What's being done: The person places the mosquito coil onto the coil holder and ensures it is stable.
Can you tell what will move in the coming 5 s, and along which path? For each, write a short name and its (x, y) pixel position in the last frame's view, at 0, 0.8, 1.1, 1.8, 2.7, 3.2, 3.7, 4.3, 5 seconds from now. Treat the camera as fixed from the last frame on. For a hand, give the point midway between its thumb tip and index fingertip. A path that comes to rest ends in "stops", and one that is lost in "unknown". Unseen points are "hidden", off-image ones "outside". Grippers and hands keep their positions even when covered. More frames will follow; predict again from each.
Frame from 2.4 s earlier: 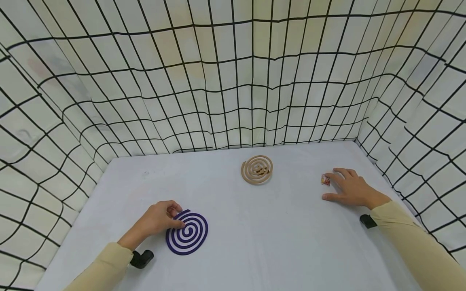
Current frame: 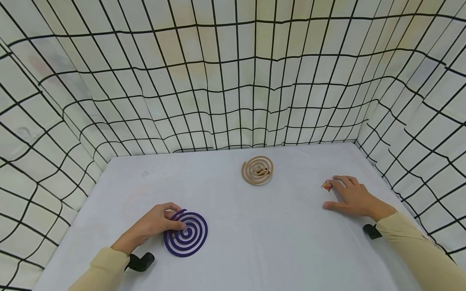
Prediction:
purple spiral mosquito coil: (186, 234) (186, 233) (187, 232) (189, 231) (199, 225) (203, 225) (208, 224) (216, 218) (223, 215)
left hand: (176, 219) (179, 221) (180, 221) (182, 218) (192, 212) (196, 212) (201, 212) (207, 207) (215, 204)

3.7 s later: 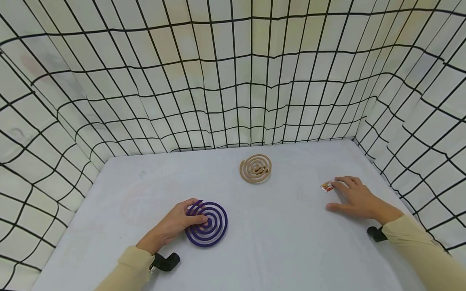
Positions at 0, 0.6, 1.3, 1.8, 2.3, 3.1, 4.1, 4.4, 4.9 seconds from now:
purple spiral mosquito coil: (206, 224) (214, 218) (221, 215) (228, 212) (233, 212) (238, 210) (254, 205) (259, 206) (263, 207)
small red and silver metal coil holder: (327, 187) (323, 188) (320, 189) (318, 191) (315, 193) (308, 195) (301, 198) stops
left hand: (199, 212) (205, 207) (213, 203) (220, 201) (224, 201) (229, 199) (244, 194) (249, 196) (253, 196)
right hand: (319, 195) (315, 197) (312, 199) (309, 201) (306, 203) (300, 205) (291, 208) stops

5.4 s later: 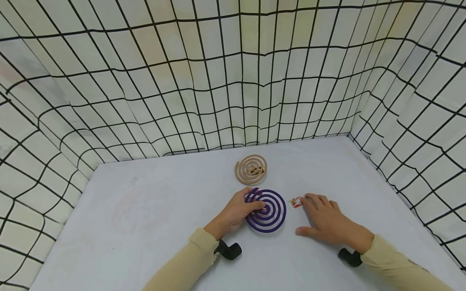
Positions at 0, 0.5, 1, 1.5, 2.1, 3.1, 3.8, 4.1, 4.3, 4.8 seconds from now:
purple spiral mosquito coil: (265, 211) (269, 209) (272, 205) (277, 204) (281, 201) (287, 202) (290, 203) stops
left hand: (255, 199) (259, 197) (261, 193) (267, 193) (271, 189) (277, 191) (280, 192) stops

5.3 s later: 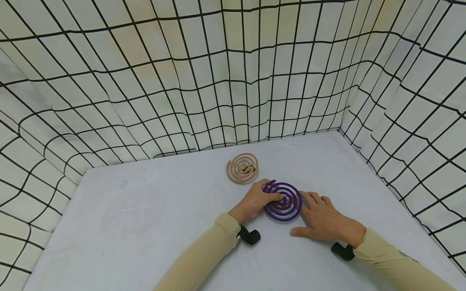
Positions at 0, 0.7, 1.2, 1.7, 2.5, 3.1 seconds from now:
left hand: (272, 192) (270, 192) (266, 190) (266, 192) (256, 191) (238, 194)

